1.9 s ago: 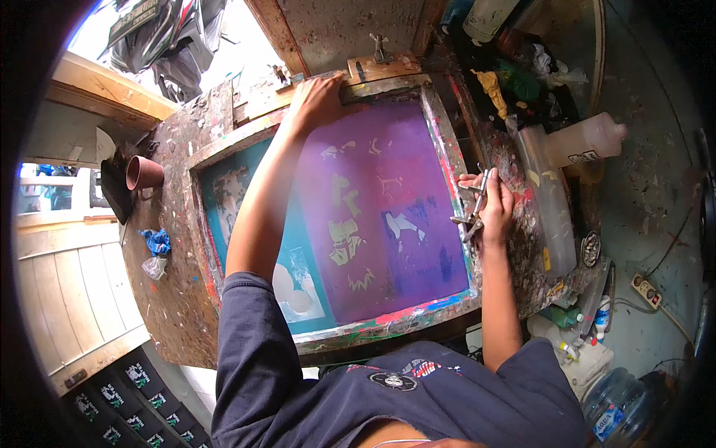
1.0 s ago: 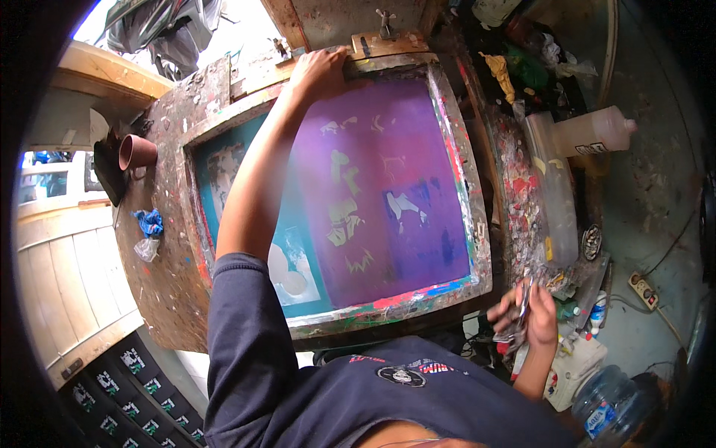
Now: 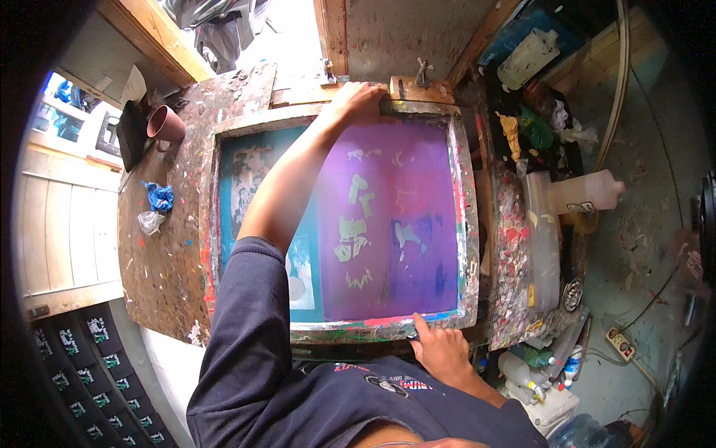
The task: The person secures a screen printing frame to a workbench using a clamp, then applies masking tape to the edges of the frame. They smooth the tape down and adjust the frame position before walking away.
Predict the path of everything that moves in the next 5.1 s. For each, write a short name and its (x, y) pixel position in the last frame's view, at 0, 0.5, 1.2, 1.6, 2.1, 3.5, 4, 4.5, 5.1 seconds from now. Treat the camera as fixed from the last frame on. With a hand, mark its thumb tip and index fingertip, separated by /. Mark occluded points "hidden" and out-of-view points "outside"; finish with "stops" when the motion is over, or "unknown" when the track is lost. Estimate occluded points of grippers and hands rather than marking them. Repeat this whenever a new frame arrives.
metal hinge clamp: (416, 336) (418, 339) (420, 342) (463, 304) (456, 175) (379, 109) (377, 113) (382, 110) (383, 110)
left hand: (397, 122)/(378, 100) (396, 123)/(380, 100) (395, 124)/(379, 102) (398, 123)/(383, 95) (387, 125)/(378, 87) (363, 110)/(370, 89) (362, 109)/(368, 95) (366, 117)/(372, 94) (362, 111)/(368, 93)
right hand: (413, 344)/(418, 314) (412, 344)/(417, 315) (410, 345)/(416, 318) (442, 305)/(444, 288) (459, 142)/(447, 155) (376, 77)/(383, 87) (378, 68)/(383, 79) (368, 67)/(373, 68) (378, 46)/(385, 56)

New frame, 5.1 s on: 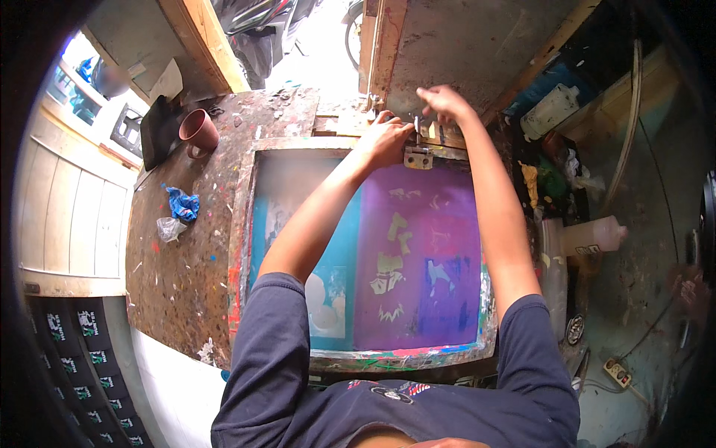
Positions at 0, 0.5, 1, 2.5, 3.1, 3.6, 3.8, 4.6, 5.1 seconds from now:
right hand: (418, 88)/(422, 98) (404, 116)/(413, 119) (411, 118)/(412, 114) (410, 120)/(421, 109) (406, 124)/(417, 113) (412, 113)/(418, 135) (412, 116)/(422, 136) (404, 118)/(423, 134) (408, 119)/(432, 124)

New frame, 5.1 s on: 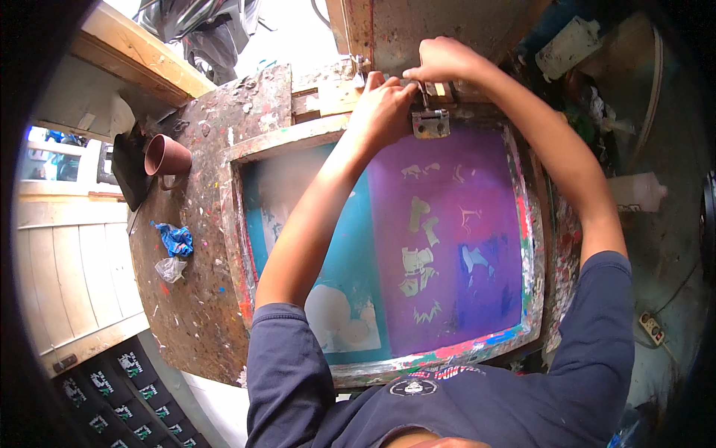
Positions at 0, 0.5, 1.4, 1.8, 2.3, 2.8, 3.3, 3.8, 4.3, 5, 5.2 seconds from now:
left hand: (405, 112)/(407, 97) (411, 110)/(411, 95) (414, 113)/(412, 106) (376, 152)/(372, 103) (268, 328)/(253, 328) (237, 341)/(226, 345) (261, 331)/(248, 330) (263, 327)/(244, 324) (258, 330)/(243, 327) (256, 328)/(237, 327) (252, 331)/(234, 330)
right hand: (405, 75)/(434, 75) (413, 79)/(433, 82) (425, 80)/(439, 72) (481, 138)/(500, 147) (523, 300)/(539, 275) (552, 306)/(565, 275) (528, 301)/(541, 275) (524, 299)/(539, 274) (527, 300)/(541, 276) (531, 301)/(543, 277) (535, 301)/(547, 277)

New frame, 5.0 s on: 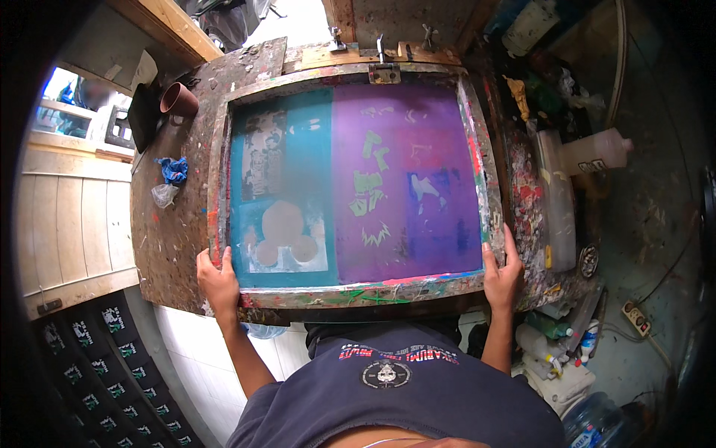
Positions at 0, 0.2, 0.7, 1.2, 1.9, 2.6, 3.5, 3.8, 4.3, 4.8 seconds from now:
left hand: (225, 249)/(210, 249) (221, 250)/(206, 251) (232, 249)/(214, 248) (222, 249)/(207, 248) (232, 247)/(214, 246) (356, 272)/(332, 236) (360, 309)/(357, 255) (360, 321)/(356, 271) (353, 322)/(328, 281) (351, 314)/(328, 284)
right hand: (487, 245)/(502, 225) (492, 246)/(506, 225) (482, 246)/(498, 226) (489, 246)/(504, 226) (481, 245)/(498, 225) (423, 258)/(436, 227) (420, 298)/(416, 249) (417, 322)/(437, 272) (420, 318)/(445, 277) (422, 310)/(442, 273)

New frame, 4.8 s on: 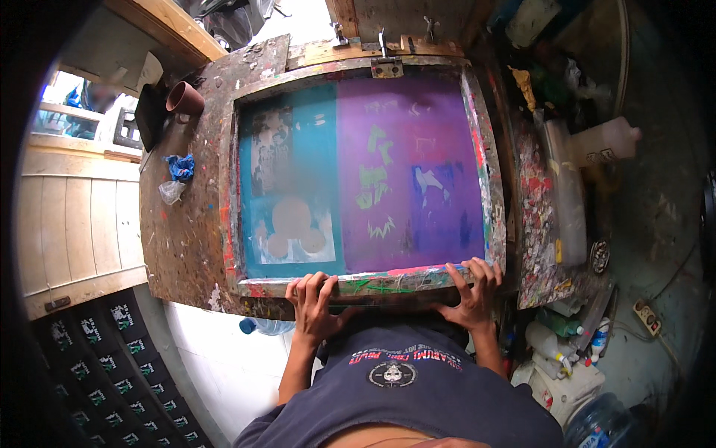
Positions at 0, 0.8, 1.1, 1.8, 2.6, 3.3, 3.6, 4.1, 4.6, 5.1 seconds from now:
left hand: (358, 308)/(334, 278) (356, 301)/(335, 280) (355, 299)/(334, 280) (348, 303)/(321, 282) (358, 296)/(335, 268) (383, 299)/(357, 248) (396, 295)/(369, 242) (396, 273)/(372, 228) (396, 266)/(368, 222) (395, 265)/(368, 221)
right hand: (429, 304)/(449, 267) (427, 297)/(448, 267) (428, 297)/(450, 267) (444, 295)/(471, 265) (437, 288)/(453, 262) (406, 286)/(437, 229) (403, 268)/(434, 217) (400, 217)/(424, 177) (403, 211)/(425, 173) (404, 235)/(427, 194)

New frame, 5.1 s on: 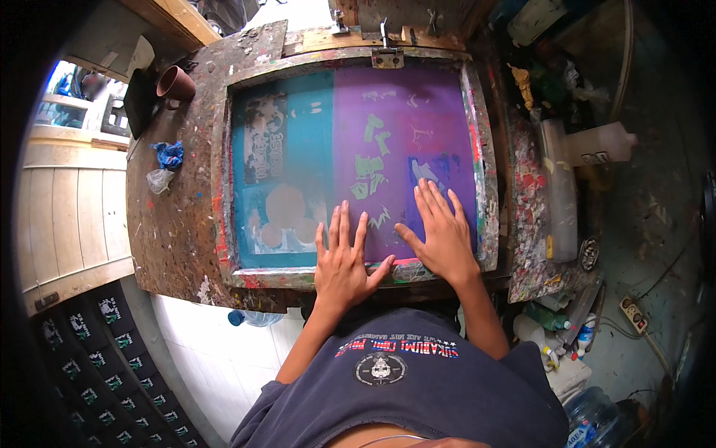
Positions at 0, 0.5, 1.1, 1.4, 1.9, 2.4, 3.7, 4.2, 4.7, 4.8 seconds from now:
roll of yellowish tape: hidden hidden hidden hidden hidden (609, 175) (438, 288) (341, 302) (327, 271) (331, 266)
left hand: (390, 257)/(363, 212) (389, 258)/(363, 213) (389, 254)/(359, 211) (383, 255)/(355, 212) (179, 165)/(166, 169) (237, 152)/(209, 142) (441, 343)/(438, 293) (366, 347)/(339, 314) (346, 338)/(316, 314) (344, 333)/(315, 307)
right hand: (399, 227)/(423, 186) (424, 266)/(442, 228) (441, 246)/(455, 218) (463, 239)/(477, 215) (495, 218)/(495, 221) (558, 181)/(558, 177) (464, 333)/(461, 298) (333, 296)/(333, 248) (315, 322)/(308, 279) (325, 317)/(310, 282)

